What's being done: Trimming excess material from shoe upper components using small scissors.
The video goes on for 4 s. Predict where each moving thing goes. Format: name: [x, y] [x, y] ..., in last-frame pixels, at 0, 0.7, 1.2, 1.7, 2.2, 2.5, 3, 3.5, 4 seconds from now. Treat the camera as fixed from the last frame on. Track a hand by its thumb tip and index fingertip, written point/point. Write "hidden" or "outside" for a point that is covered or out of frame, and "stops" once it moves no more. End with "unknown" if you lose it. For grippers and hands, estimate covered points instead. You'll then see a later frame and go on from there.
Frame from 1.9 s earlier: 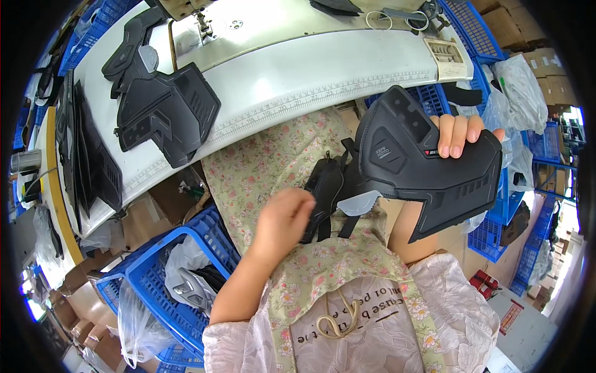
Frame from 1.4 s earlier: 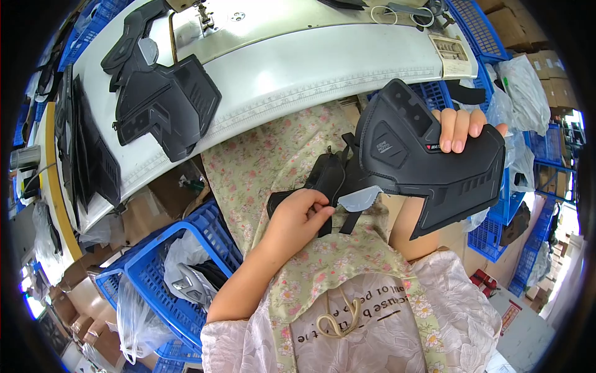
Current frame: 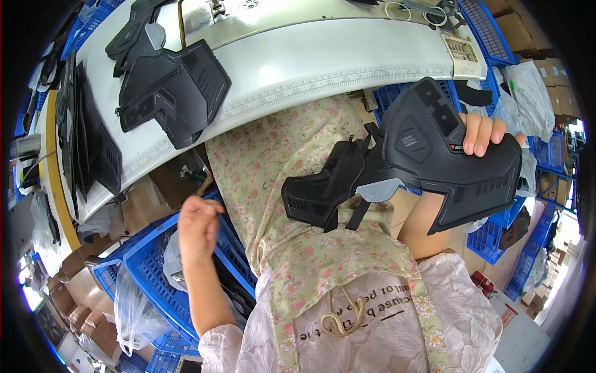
left hand: [210, 208]/[206, 209] [339, 207]/[330, 205] [312, 200]/[310, 195] [327, 221]/[320, 218] [246, 207]/[244, 210] [319, 221]/[316, 214] [280, 221]/[278, 218] [169, 189]/[171, 191] [170, 193]/[165, 180]

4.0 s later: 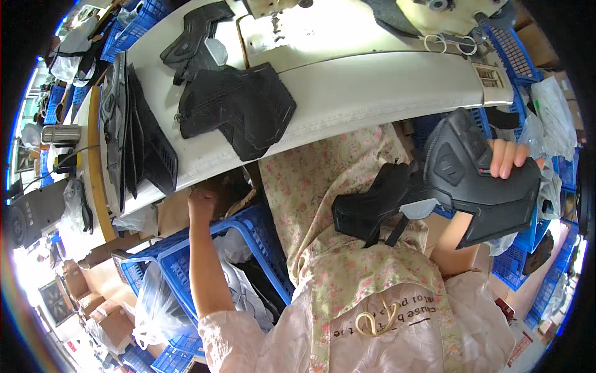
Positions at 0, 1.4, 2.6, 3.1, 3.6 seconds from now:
black shoe upper with grey patch: [456, 182] [174, 98] [221, 98] stops
orange-handled thread snips: hidden [429, 122] [461, 115] [459, 117] hidden
left hand: [214, 200]/[209, 188] [117, 53]/[131, 60] [223, 87]/[224, 82] [206, 67]/[209, 59] outside
right hand: [541, 160]/[520, 166] [434, 98]/[421, 115] [478, 119]/[472, 113] [477, 111]/[469, 102] [471, 108]/[463, 97]

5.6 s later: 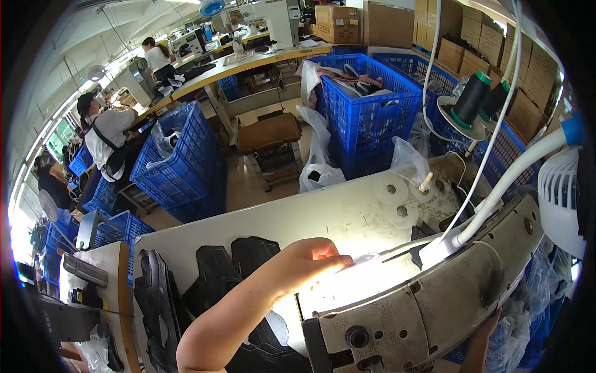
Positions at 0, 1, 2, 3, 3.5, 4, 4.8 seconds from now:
orange-handled thread snips: hidden [527, 297] [529, 344] [527, 340] stops
blue and white clip fan: [568, 200] [568, 200] [546, 120] [561, 130] [559, 128] [537, 111] [535, 103]
left hand: [351, 254]/[338, 271] [257, 227]/[282, 225] outside/[480, 21] unknown

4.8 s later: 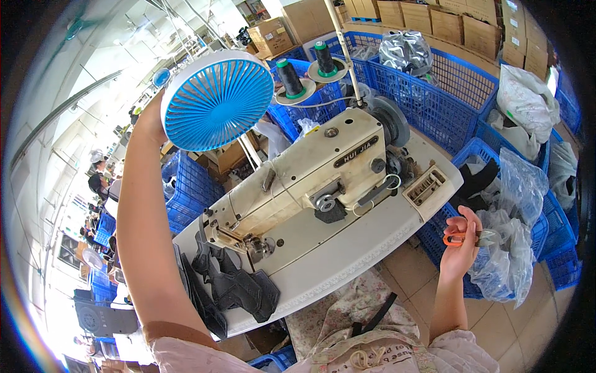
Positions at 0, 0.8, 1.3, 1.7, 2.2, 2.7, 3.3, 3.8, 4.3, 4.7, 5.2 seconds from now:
black shoe upper with padded lining: [186, 284] [186, 284] [186, 284] [186, 284] [186, 284] [186, 284] [186, 284] [186, 284] [179, 284] [181, 286] [155, 310]
orange-handled thread snips: [465, 239] [418, 231] [391, 233] [387, 239] [389, 240] [389, 240] [389, 239] [398, 236] [397, 234] [403, 237] [359, 271]
blue and white clip fan: [217, 101] [214, 101] [211, 108] [202, 109] [201, 109] [203, 107] [206, 105] [221, 99] [233, 92] stops
left hand: [173, 85]/[189, 87] [167, 88]/[181, 88] [139, 61]/[152, 62] [156, 44]/[167, 48] [164, 48]/[176, 51] [169, 48]/[182, 50] [181, 45]/[196, 46] [157, 105]/[171, 103] [181, 288]/[178, 289] [196, 297]/[194, 298] [141, 306]/[145, 306]
right hand: [473, 224]/[463, 212] [413, 216]/[402, 216] [387, 221]/[379, 223] [382, 228]/[375, 230] [383, 229]/[377, 230] [384, 229]/[377, 230] [383, 229]/[377, 230] [392, 227]/[386, 228] [401, 218]/[393, 218] [411, 220]/[399, 220] [354, 276]/[354, 267]

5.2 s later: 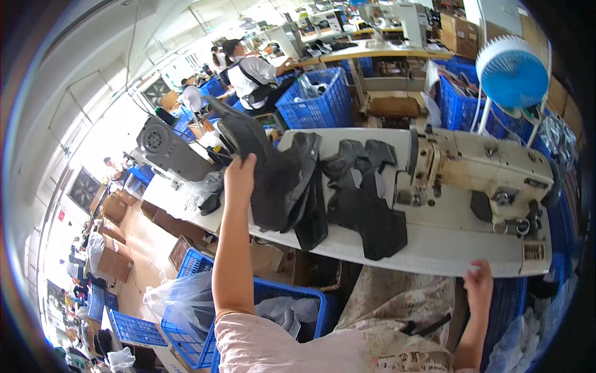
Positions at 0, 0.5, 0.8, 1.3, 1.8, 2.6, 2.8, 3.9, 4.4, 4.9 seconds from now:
black shoe upper with padded lining: [265, 173] [410, 250] [431, 274] [442, 277] [440, 276] [443, 279] [444, 281] [448, 290] stops
orange-handled thread snips: [475, 271] [469, 309] [456, 319] [454, 332] [452, 328] [454, 329] [453, 328] [456, 332] stops
left hand: [254, 158]/[253, 161] [384, 284]/[388, 264] [417, 302]/[421, 288] [431, 305]/[435, 292] [430, 306]/[434, 295] [434, 313]/[437, 303] [435, 314]/[438, 301] [437, 324]/[441, 310] [440, 328]/[446, 317] [436, 333]/[442, 317]
right hand: [469, 272]/[474, 265] [459, 315]/[455, 297] [450, 327]/[464, 312] [449, 343]/[462, 324] [448, 341]/[462, 322] [449, 342]/[463, 325] [449, 344]/[463, 325] [450, 347]/[464, 330] stops

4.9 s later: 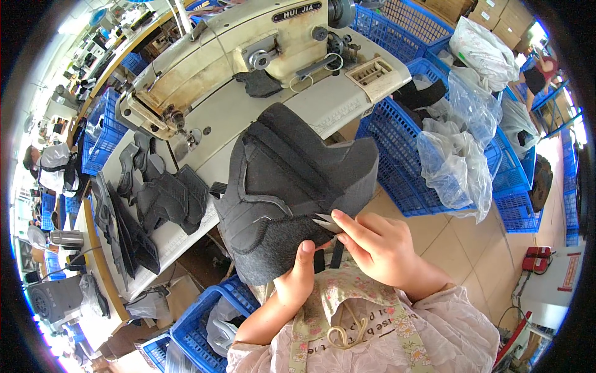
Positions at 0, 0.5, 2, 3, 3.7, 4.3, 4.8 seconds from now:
black shoe upper with padded lining: [291, 188] [305, 193] [317, 202] [310, 203] stops
orange-handled thread snips: [331, 225] [343, 232] [353, 234] [342, 232] [337, 231] [342, 231] [336, 230]
left hand: [309, 245]/[301, 222] [308, 248]/[301, 220] [321, 250]/[312, 226] [323, 254]/[313, 230] [324, 255]/[317, 231] [327, 255]/[322, 233] [329, 258]/[323, 234]
right hand: [346, 240]/[338, 214] [357, 244]/[349, 221] [369, 246]/[357, 222] [365, 244]/[345, 225] [361, 244]/[340, 222] [359, 243]/[346, 219] [360, 244]/[339, 222]

